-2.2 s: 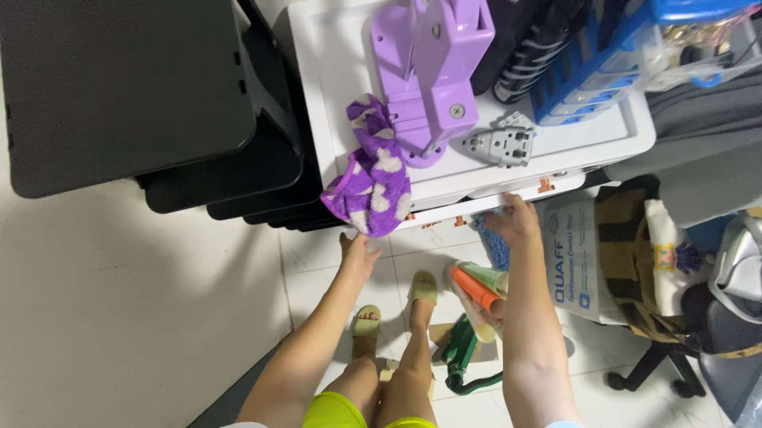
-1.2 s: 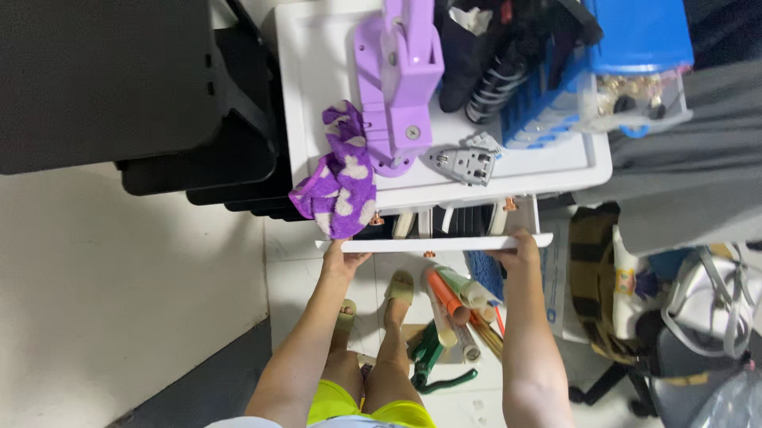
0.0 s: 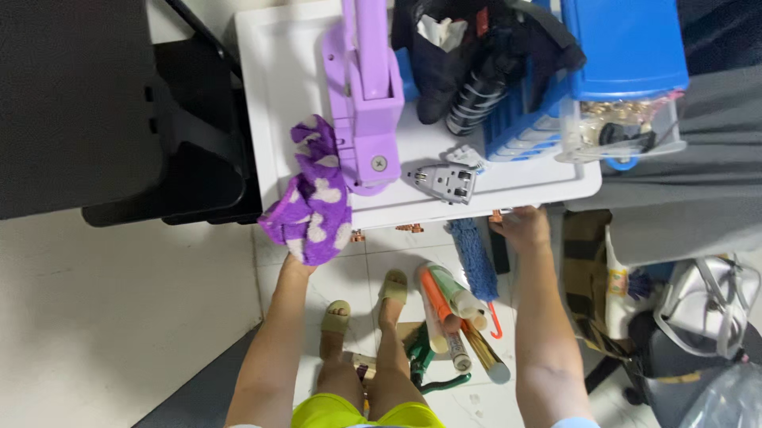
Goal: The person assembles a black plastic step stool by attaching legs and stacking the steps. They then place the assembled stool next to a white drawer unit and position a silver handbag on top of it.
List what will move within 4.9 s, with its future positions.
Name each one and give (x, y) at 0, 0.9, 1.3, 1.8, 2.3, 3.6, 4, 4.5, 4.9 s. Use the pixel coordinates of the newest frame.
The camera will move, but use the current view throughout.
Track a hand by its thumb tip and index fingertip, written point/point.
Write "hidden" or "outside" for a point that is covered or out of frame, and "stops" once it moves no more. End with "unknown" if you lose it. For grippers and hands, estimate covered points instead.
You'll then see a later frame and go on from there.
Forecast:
wide white drawer: (417, 227) (424, 214) stops
left hand: (320, 210)/(329, 200) (314, 227)/(305, 208) (318, 304)/(317, 288) (327, 338)/(331, 313) (311, 341)/(313, 321) (418, 409)/(415, 389) outside outside outside
right hand: (521, 206)/(517, 196) (507, 242)/(515, 219) (543, 394)/(556, 380) (464, 418)/(470, 405) (472, 406)/(478, 393) outside outside/(520, 426) outside outside/(676, 419)

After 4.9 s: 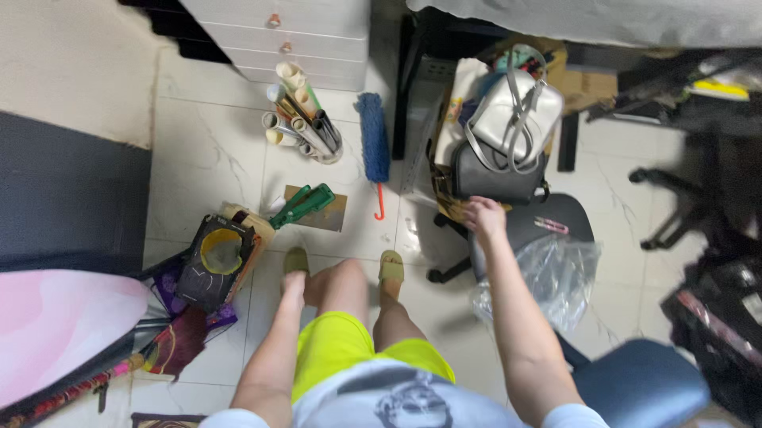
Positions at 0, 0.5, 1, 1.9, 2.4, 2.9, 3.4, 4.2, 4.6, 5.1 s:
silver handbag: (516, 117) (539, 133) (540, 128) (486, 231) (389, 222) (371, 231) (390, 264) (323, 254) (182, 241) (119, 236)
black handbag: (498, 176) (498, 176) (498, 176) (498, 176) (502, 200) (509, 192) (512, 186) (281, 212) (68, 217) outside
left hand: (306, 265)/(307, 264) (334, 353)/(340, 356) (398, 248)/(398, 240) (489, 214)/(482, 151) (368, 224)/(358, 206) (353, 248)/(339, 227) (376, 278)/(364, 254) (275, 282)/(263, 264) (96, 276)/(66, 252) (21, 282)/outside
right hand: (473, 207)/(470, 200) (535, 171)/(532, 178) (558, 166)/(544, 173) (508, 204)/(502, 192) (504, 206)/(494, 218) (506, 193)/(494, 202) (514, 183)/(499, 184) (308, 235)/(278, 194) (92, 239)/(23, 195) outside

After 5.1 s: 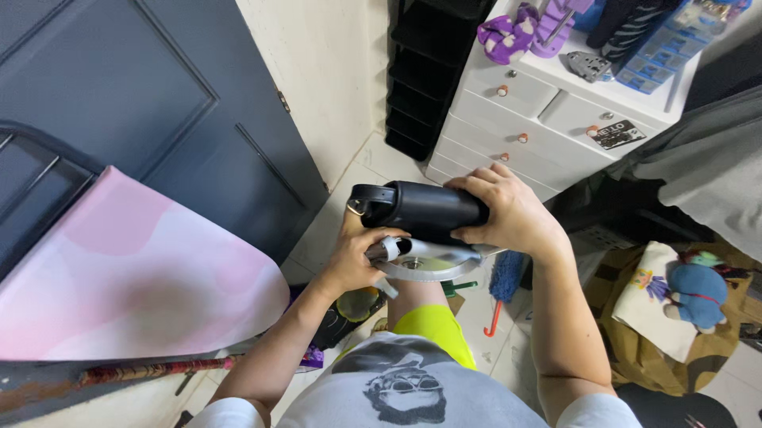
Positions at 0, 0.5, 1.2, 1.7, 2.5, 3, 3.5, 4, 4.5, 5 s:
silver handbag: (426, 256) (402, 92) outside outside outside outside outside outside outside outside
black handbag: (426, 209) (414, 18) outside outside outside stops
left hand: (395, 262)/(403, 236) (376, 100)/(371, 68) outside outside outside outside outside outside outside outside
right hand: (464, 238)/(449, 187) (465, 57)/outside outside outside outside outside outside outside outside outside

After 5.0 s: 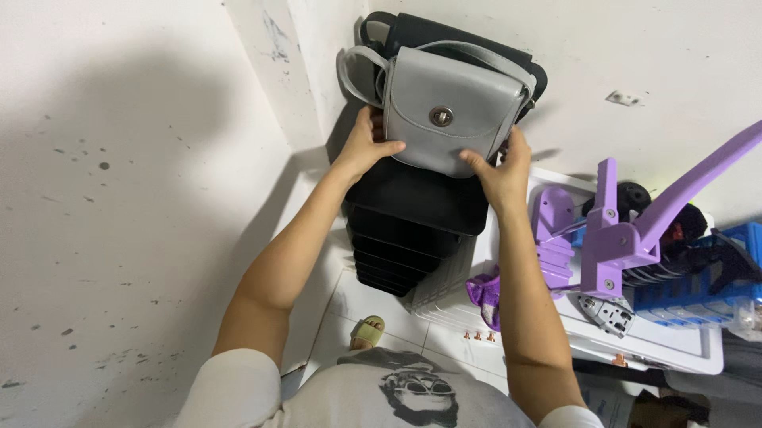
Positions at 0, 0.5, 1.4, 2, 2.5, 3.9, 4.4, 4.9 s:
silver handbag: (448, 113) (445, 121) (438, 125) (440, 113) (441, 113) (452, 132) (452, 137) (459, 141)
black handbag: (458, 39) (458, 39) (458, 39) (462, 46) (469, 62) hidden hidden hidden
left hand: (407, 143)/(372, 104) (401, 151)/(386, 113) (402, 139)/(385, 114) (403, 132)/(381, 107) (407, 128)/(384, 101) (411, 131)/(395, 116) (410, 131)/(391, 121) (437, 174)/(462, 152)
right hand: (460, 153)/(497, 122) (464, 175)/(500, 135) (519, 151)/(553, 116) (503, 105)/(540, 71) (508, 117)/(562, 74) (485, 135)/(499, 129) (490, 127)/(503, 117) (502, 124)/(505, 115)

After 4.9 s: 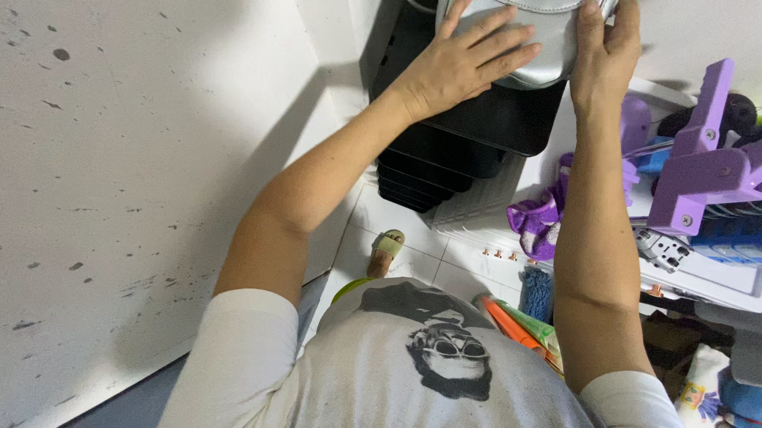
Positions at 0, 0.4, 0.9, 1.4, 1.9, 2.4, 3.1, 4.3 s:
silver handbag: (526, 36) (526, 35) (503, 52) (498, 75) (505, 64) stops
black plastic tiered rack: (464, 128) (464, 128) (464, 128) (464, 128) (464, 128) (454, 139) (455, 143) (455, 146)
left hand: (491, 83)/(534, 50) (496, 73)/(521, 59) (481, 111)/(521, 63) (486, 123)/(505, 71) (426, 113)/(413, 83) (400, 153)/(390, 115) (403, 122)/(397, 114) (400, 119)/(395, 114)
right hand: (593, 8)/outside (600, 5)/outside (587, 20)/(598, 13) (585, 80)/(623, 57) (571, 193)/(573, 172) (510, 183)/(543, 152) (500, 169)/(505, 149) (515, 147)/(512, 141)

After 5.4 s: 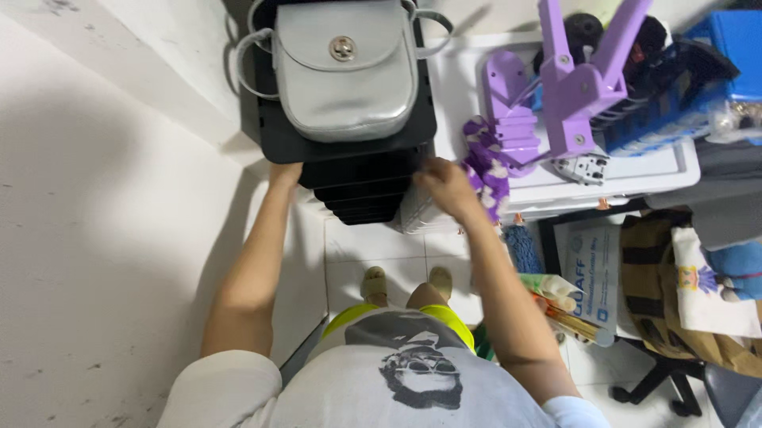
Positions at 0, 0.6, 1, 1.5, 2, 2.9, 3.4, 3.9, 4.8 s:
black plastic tiered rack: (351, 149) (381, 143) stops
white drawer unit: (554, 131) (579, 140) (564, 131) (567, 127) (560, 132) (567, 130) (559, 131) (554, 133) (558, 145)
left hand: (303, 144)/(291, 141) (468, 185)/(468, 171) (441, 115)/(443, 83) (443, 107)/(447, 73) (445, 127)/(443, 88) (464, 194)/(439, 190) (454, 187)/(438, 179) (455, 195)/(425, 184) (386, 175)/(378, 168)
right hand: (418, 175)/(425, 159) (678, 191)/(690, 189) (672, 184)/(661, 187) (669, 183)/(659, 185) (669, 184)/(657, 184) (666, 183)/(657, 184) (664, 187)/(655, 185) (663, 184)/(656, 186) (630, 228)/(646, 219)

